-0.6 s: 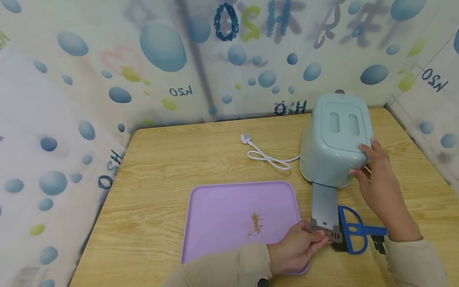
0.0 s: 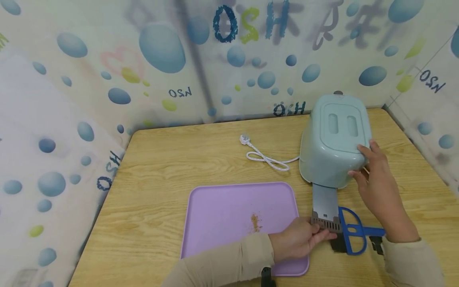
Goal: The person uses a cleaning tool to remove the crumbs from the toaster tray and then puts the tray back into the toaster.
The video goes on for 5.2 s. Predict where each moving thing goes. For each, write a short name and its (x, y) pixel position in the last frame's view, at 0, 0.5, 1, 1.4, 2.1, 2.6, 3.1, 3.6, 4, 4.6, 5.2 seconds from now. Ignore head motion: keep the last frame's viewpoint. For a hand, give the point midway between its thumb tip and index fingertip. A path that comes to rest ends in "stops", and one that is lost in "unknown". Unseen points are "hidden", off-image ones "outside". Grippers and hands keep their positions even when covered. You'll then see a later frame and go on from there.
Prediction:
toaster crumb tray with brown handle: (326, 207) (326, 204) (325, 200) (326, 196) (325, 190) (325, 189) (326, 188) hidden hidden hidden hidden
left hand: (319, 222) (320, 214) (319, 207) (318, 200) (318, 192) (319, 191) (317, 187) (320, 186) (318, 185) (319, 186) (313, 185)
right hand: (354, 157) (354, 158) (353, 158) (353, 159) (341, 156) (337, 156) stops

